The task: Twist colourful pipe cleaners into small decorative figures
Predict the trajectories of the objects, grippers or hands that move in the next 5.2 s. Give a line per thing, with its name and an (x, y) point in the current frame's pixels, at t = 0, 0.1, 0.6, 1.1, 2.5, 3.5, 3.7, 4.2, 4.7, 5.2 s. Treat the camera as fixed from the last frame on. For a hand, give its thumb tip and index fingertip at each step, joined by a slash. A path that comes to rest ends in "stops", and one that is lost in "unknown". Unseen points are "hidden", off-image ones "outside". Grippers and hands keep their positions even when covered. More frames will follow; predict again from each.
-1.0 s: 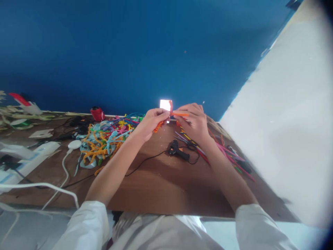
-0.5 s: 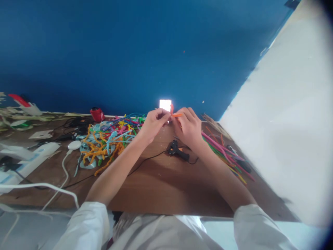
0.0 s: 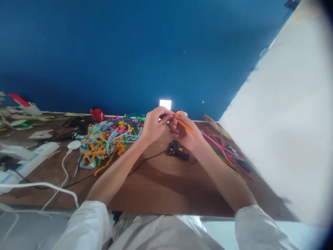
orange pipe cleaner figure: (174, 117) (174, 117) (171, 116) (172, 114) (167, 111) (173, 115) (171, 114) stops
left hand: (174, 114)/(174, 118) (173, 113)/(172, 117) (175, 115)/(171, 121) (173, 115)/(171, 119) (167, 110)/(166, 115) (174, 115)/(172, 117) (174, 114)/(172, 119) (176, 116)/(172, 120) (174, 113)/(172, 117) (173, 111)/(168, 117)
right hand: (173, 116)/(175, 123) (173, 114)/(173, 122) (179, 120)/(173, 117) (173, 117)/(173, 122) (174, 116)/(175, 110) (175, 111)/(176, 119) (179, 114)/(177, 109) (176, 116)/(175, 119) (175, 112)/(177, 120) (177, 115)/(174, 113)

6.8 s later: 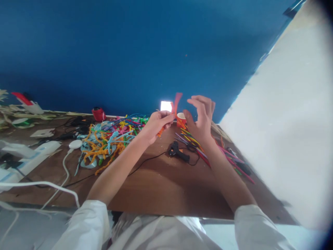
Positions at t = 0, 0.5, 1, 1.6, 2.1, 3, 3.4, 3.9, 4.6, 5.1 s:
left hand: (178, 117)/(173, 121) (177, 116)/(173, 122) (177, 115)/(174, 119) (173, 113)/(169, 118) (176, 113)/(168, 121) (178, 117)/(173, 123) (177, 116)/(173, 122) (175, 113)/(172, 120) (176, 115)/(172, 121) (179, 117)/(177, 119)
right hand: (185, 112)/(184, 104) (177, 120)/(172, 115) (178, 115)/(178, 121) (182, 117)/(174, 114) (178, 119)/(175, 116) (179, 115)/(181, 121) (178, 114)/(181, 121) (183, 116)/(177, 111) (178, 116)/(177, 124) (179, 117)/(182, 126)

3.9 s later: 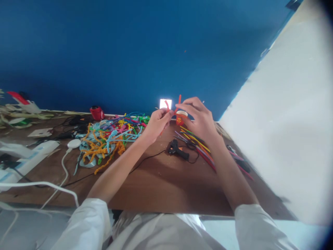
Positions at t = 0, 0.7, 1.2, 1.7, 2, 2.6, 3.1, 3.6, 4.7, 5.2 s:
right hand: (182, 114)/(175, 108) (177, 114)/(176, 121) (178, 114)/(181, 124) (179, 117)/(176, 116) (178, 112)/(180, 120) (177, 115)/(174, 110) (174, 115)/(177, 123) (179, 113)/(176, 112) (181, 110)/(181, 110) (179, 116)/(174, 113)

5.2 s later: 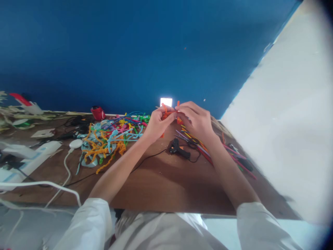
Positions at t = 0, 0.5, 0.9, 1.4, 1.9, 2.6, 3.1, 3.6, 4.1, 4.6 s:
left hand: (177, 112)/(176, 114) (176, 113)/(174, 116) (173, 110)/(169, 114) (175, 109)/(166, 117) (177, 116)/(175, 118) (177, 110)/(173, 116) (177, 116)/(174, 118) (176, 110)/(172, 116) (177, 112)/(173, 117) (175, 108)/(170, 113)
right hand: (180, 114)/(175, 112) (176, 115)/(178, 120) (178, 115)/(173, 114) (180, 117)/(173, 113) (178, 110)/(184, 120) (179, 114)/(176, 114) (178, 112)/(184, 122) (180, 114)/(177, 114) (179, 111)/(182, 121) (179, 111)/(179, 110)

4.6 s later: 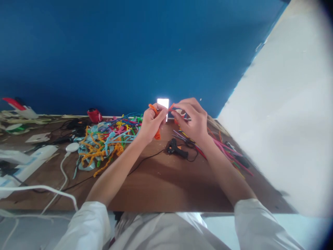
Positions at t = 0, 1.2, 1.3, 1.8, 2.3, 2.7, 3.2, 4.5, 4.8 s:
left hand: (170, 109)/(166, 114) (173, 114)/(172, 115) (172, 112)/(170, 115) (173, 113)/(170, 117) (173, 112)/(169, 116) (173, 112)/(168, 117) (173, 116)/(170, 118) (172, 111)/(167, 119) (174, 112)/(168, 119)
right hand: (174, 112)/(174, 111) (175, 113)/(175, 119) (175, 114)/(173, 115) (175, 114)/(178, 121) (173, 115)/(175, 110) (178, 117)/(174, 113) (175, 113)/(179, 121) (173, 116)/(176, 119) (175, 114)/(175, 119)

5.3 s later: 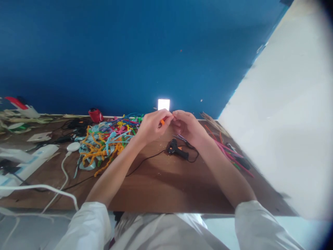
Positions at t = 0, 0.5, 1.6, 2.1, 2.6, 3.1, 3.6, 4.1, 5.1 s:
right hand: (173, 112)/(177, 121) (177, 116)/(173, 115) (177, 115)/(172, 115) (176, 116)/(178, 121) (174, 116)/(178, 121) (176, 117)/(174, 116) (175, 116)/(180, 122) stops

